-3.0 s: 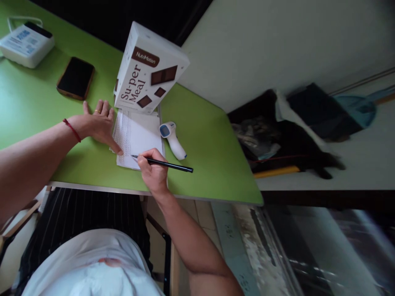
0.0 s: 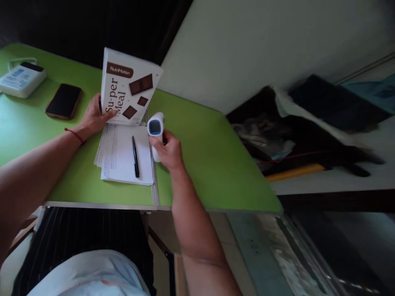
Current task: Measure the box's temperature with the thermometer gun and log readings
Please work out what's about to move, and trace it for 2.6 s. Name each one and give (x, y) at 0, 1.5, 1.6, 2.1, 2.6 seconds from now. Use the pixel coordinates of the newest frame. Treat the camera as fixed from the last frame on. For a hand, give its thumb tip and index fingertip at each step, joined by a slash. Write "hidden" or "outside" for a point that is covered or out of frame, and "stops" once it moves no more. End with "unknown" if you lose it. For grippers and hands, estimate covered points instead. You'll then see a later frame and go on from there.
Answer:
white Super Meal box: (129, 89) (141, 92) stops
white and blue thermometer gun: (156, 136) (146, 140) stops
left hand: (117, 115)/(108, 99) (130, 116)/(125, 112) stops
right hand: (146, 137)/(149, 138) (138, 137)/(136, 142) stops

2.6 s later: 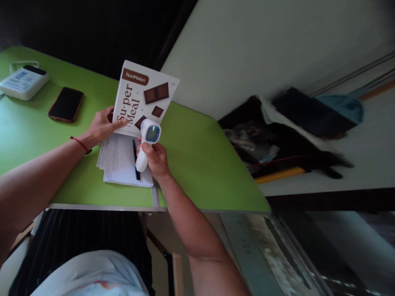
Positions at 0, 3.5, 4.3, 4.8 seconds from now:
white Super Meal box: (144, 99) hidden (128, 90) (130, 99)
white and blue thermometer gun: (146, 144) (146, 144) (162, 141) (160, 144)
right hand: (140, 142)/(138, 146) (140, 142)/(139, 145) (154, 146)/(159, 142) (155, 145)/(160, 140)

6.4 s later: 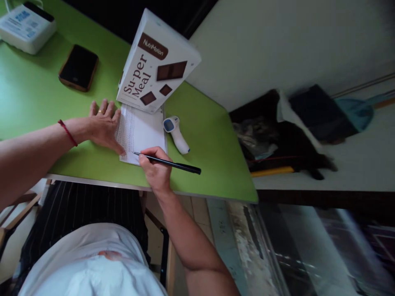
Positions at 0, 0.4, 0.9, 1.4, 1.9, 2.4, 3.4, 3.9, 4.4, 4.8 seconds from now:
black pen: (168, 163) (162, 162) (161, 162) (162, 161) (159, 163) (160, 163) (162, 162) (162, 161) (166, 164) (166, 165)

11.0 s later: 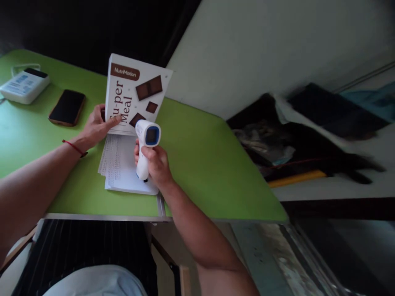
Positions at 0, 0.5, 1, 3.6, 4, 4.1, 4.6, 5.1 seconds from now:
white and blue thermometer gun: (145, 148) (143, 149) (141, 150) (164, 158) stops
black pen: (144, 167) (144, 167) (144, 167) (144, 167) (145, 161) (153, 162) (148, 190) (152, 193)
right hand: (138, 146)/(136, 148) (135, 147)/(133, 146) (132, 148)/(133, 155) (145, 152)/(148, 148) (145, 156)/(135, 149) (149, 152)/(138, 147) (142, 176)/(132, 167) (128, 179)/(128, 178)

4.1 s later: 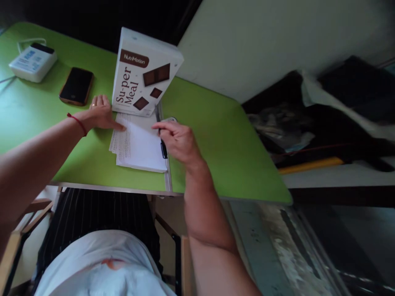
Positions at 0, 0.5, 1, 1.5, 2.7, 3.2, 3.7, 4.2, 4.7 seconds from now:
black pen: (162, 141) (156, 164) (160, 168) (157, 167) (156, 168) (159, 168) (160, 168) (159, 168) (162, 168)
left hand: (126, 133)/(108, 96) (124, 164)/(113, 117) (125, 162)/(115, 116) (128, 159)/(120, 117) (129, 158)/(118, 117) (126, 159)/(117, 117) (128, 157)/(119, 117) (130, 156)/(120, 117) (127, 158)/(117, 117)
right hand: (157, 132)/(146, 128) (151, 153)/(140, 146) (136, 158)/(136, 157) (133, 157)/(134, 161) (134, 158)/(135, 163) (136, 158)/(137, 163) (137, 158)/(138, 163) (136, 158)/(138, 163) (139, 158)/(140, 163)

